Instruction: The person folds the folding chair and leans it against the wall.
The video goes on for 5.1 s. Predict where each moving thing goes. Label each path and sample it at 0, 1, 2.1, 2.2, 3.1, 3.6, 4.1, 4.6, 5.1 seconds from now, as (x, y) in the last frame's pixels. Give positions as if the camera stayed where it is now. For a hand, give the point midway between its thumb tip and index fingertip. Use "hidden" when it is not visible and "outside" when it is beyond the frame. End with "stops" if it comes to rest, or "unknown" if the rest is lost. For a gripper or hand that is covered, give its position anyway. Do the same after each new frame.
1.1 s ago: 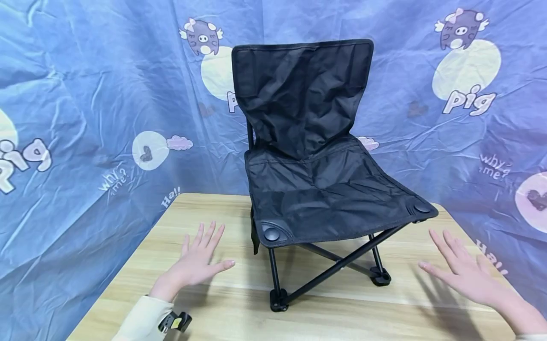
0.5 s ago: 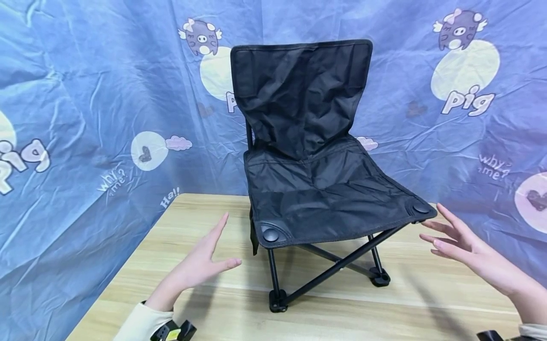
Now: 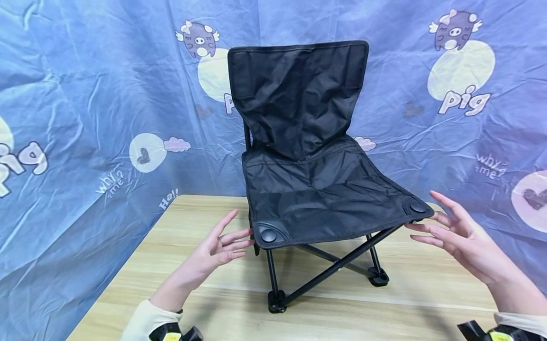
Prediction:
left hand: (241, 230) (263, 235) (263, 229) (263, 228) (264, 218) (264, 212) (266, 205) (268, 199) (270, 194)
right hand: (441, 212) (431, 208) (429, 203) (427, 203) (423, 196) (419, 192) (415, 188) (411, 184) (408, 180)

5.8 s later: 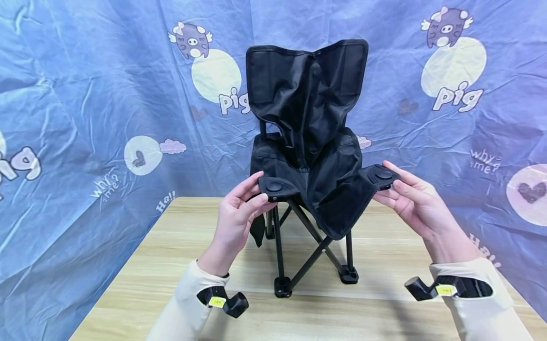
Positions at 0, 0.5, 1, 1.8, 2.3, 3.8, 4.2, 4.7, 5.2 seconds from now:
left hand: (269, 185) (271, 181) (273, 179) (279, 174) (285, 172) (299, 167) (303, 165) (304, 165) (292, 168)
right hand: (397, 173) (392, 170) (389, 169) (379, 163) (372, 162) (361, 159) (361, 158) (361, 158) (365, 163)

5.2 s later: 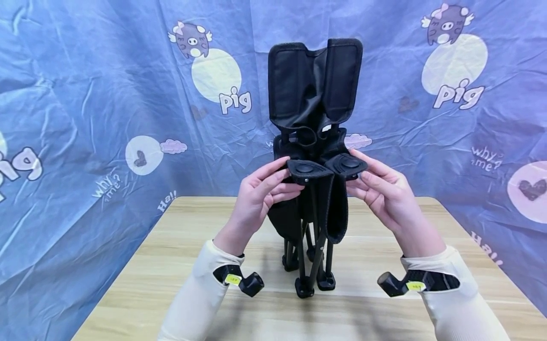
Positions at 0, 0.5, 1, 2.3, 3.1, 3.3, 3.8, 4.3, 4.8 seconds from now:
left hand: (291, 167) (274, 180) (258, 207) (281, 256) (290, 263) (291, 263) (292, 264) (293, 262) (292, 259)
right hand: (365, 162) (376, 179) (377, 204) (347, 261) (338, 278) (337, 281) (336, 281) (336, 279) (335, 276)

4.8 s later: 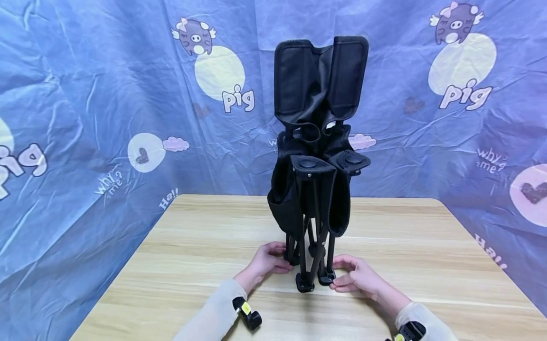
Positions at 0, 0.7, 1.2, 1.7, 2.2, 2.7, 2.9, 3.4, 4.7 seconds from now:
black folding chair: (315, 164) (313, 160) (312, 157) (311, 154) (311, 151) (311, 149) (310, 148) (308, 146) (305, 141)
left hand: (294, 259) (294, 253) (293, 249) (293, 244) (292, 238) (292, 234) (292, 232) (293, 230) (293, 227)
right hand: (337, 277) (337, 271) (336, 266) (335, 260) (334, 253) (333, 249) (333, 246) (333, 241) (331, 232)

